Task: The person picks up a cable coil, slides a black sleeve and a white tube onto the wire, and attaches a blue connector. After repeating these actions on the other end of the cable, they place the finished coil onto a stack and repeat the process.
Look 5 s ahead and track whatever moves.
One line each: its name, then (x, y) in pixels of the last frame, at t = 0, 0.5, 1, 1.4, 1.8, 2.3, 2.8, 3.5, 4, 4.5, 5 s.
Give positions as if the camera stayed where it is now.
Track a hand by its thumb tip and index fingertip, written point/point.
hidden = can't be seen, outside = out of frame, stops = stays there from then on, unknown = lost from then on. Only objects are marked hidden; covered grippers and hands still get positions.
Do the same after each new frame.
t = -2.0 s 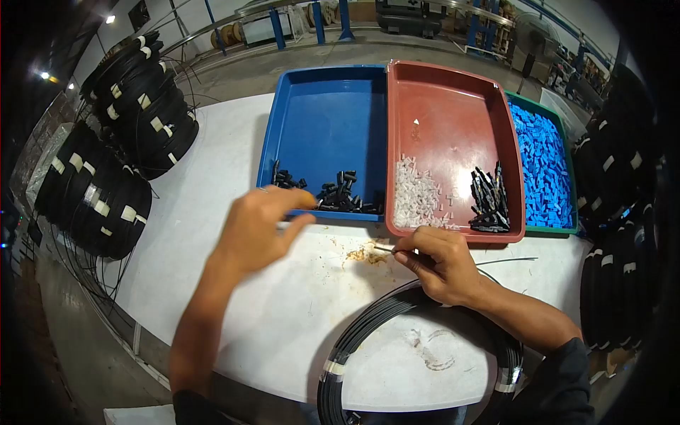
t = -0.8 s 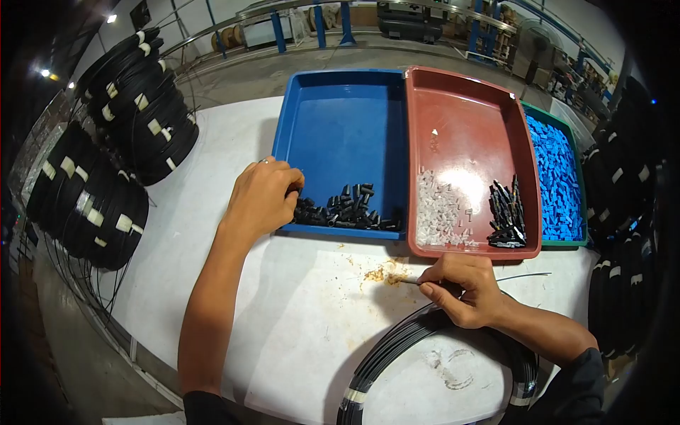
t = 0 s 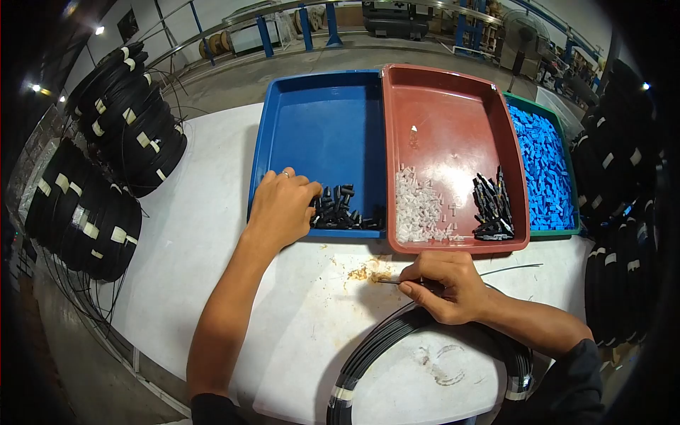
black cable coil: (433, 313) (451, 315) (465, 316) (454, 315) (440, 315) (437, 313) (436, 313) (446, 315) (463, 313) (483, 312) (496, 312)
short black sleeve: hidden (355, 202) (452, 266) (448, 272) hidden hidden hidden hidden hidden hidden hidden
short black sleeve: hidden hidden hidden hidden hidden hidden hidden (326, 207) (460, 254) (484, 259) (484, 265)
left hand: (310, 209)/(315, 195) (349, 211)/(355, 197) (447, 271)/(450, 256) (441, 276)/(448, 266) (324, 209)/(333, 198) (260, 192)/(269, 181) (274, 207)/(280, 196) (327, 216)/(322, 202) (461, 263)/(460, 249) (485, 266)/(482, 252) (483, 273)/(481, 259)
right hand: (405, 287)/(405, 283) (441, 266)/(429, 255) (481, 267)/(481, 265) (474, 274)/(476, 270) (463, 277)/(465, 273) (459, 278)/(456, 272) (457, 282)/(451, 275) (460, 288)/(458, 282) (498, 263)/(498, 259) (508, 257)/(509, 256) (513, 265)/(519, 260)

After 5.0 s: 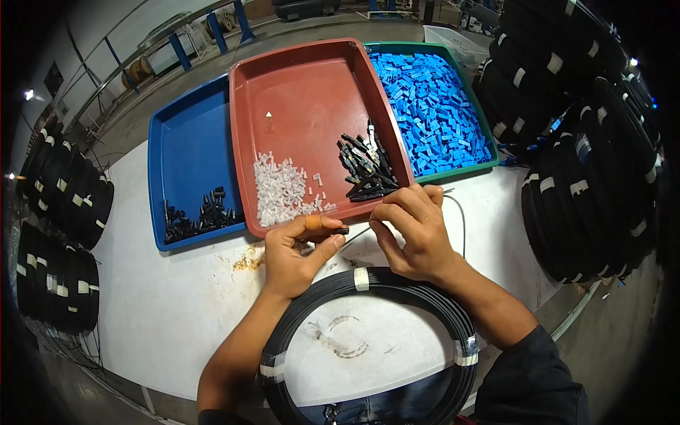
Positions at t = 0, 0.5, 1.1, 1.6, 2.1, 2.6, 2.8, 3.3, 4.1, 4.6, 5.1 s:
short black sleeve: (342, 231) (345, 230) (348, 240) (349, 244) (351, 244) (360, 235) (359, 242) hidden hidden hidden hidden
left hand: (340, 240)/(339, 226) (344, 240)/(342, 222) (348, 249)/(344, 233) (345, 252)/(342, 238) (350, 253)/(346, 238) (345, 247)/(344, 232) (342, 247)/(342, 238) (346, 257)/(344, 256) (332, 193)/(332, 180) (341, 145)/(326, 141) (351, 139)/(352, 130)
right hand: (377, 223)/(377, 217) (373, 232)/(378, 225) (374, 235)/(379, 231) (377, 240)/(385, 238) (374, 242)/(379, 240) (375, 239)/(372, 226) (369, 243)/(365, 233) (366, 258)/(364, 247) (365, 253)/(365, 243) stops

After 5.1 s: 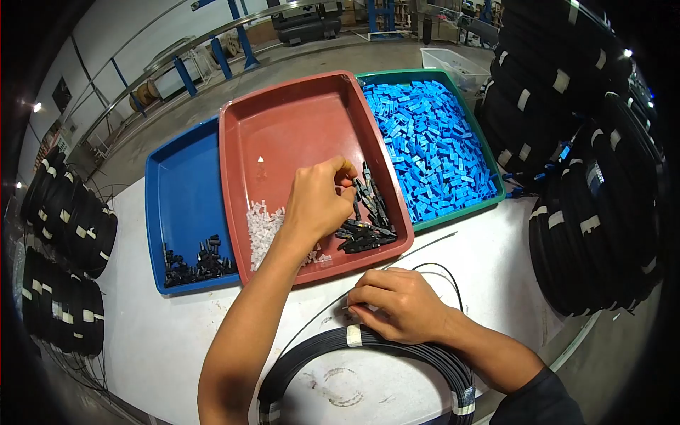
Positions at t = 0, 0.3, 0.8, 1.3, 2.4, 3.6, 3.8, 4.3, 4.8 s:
long black connector body: (346, 183) (323, 239) (314, 282) (318, 294) (318, 312) (327, 318) (331, 323) (336, 327) (334, 329)
left hand: (344, 187)/(345, 176) (321, 225)/(327, 216) (321, 296)/(313, 266) (325, 303)/(318, 284) (338, 317)/(324, 298) (336, 323)/(330, 315) (339, 327)/(333, 321) (342, 330)/(338, 325) (349, 332)/(337, 326)
right hand: (355, 311)/(357, 302) (356, 308)/(356, 300) (357, 309)/(352, 301) (362, 306)/(347, 298) (355, 312)/(353, 306) (352, 320)/(354, 314) (353, 324)/(355, 318) (354, 324)/(358, 323) (350, 325)/(354, 330)

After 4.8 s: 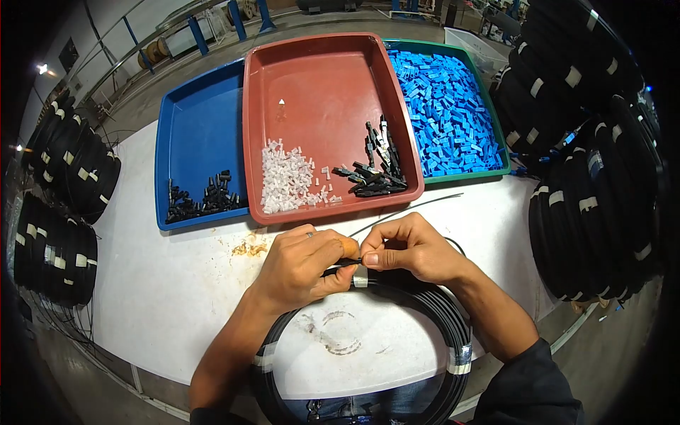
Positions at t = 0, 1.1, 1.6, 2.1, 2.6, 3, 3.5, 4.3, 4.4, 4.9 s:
short black sleeve: hidden (371, 241) (363, 248) (363, 248) (360, 250) (361, 251) (361, 249) (362, 249) stops
long black connector body: (344, 261) (331, 247) (334, 250) (341, 251) (347, 251) (350, 253) (351, 251) stops
left hand: (358, 267)/(348, 257) (342, 254)/(338, 239) (348, 257)/(341, 243) (352, 255)/(349, 243) (347, 259)/(346, 251) (351, 260)/(350, 255) stops
right hand: (361, 258)/(363, 265) (371, 250)/(368, 230) (369, 254)/(366, 242) stops

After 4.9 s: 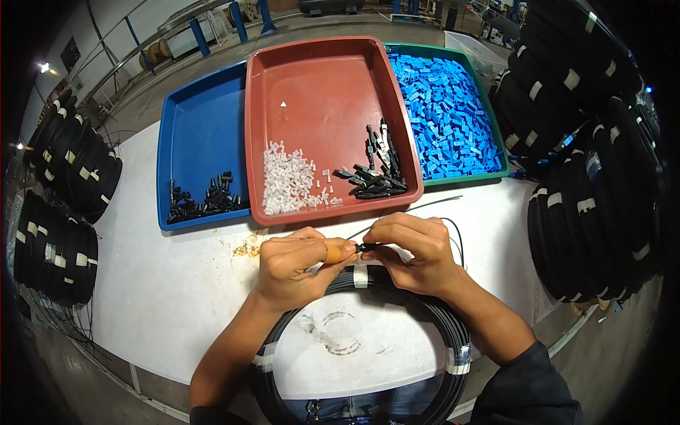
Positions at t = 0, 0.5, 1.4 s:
long black connector body: (355, 250) (355, 252) (346, 239)
left hand: (352, 256)/(351, 251) (353, 260)/(353, 253) (343, 250)/(341, 236)
right hand: (369, 249)/(369, 240) (365, 253)/(367, 243) (379, 239)/(371, 232)

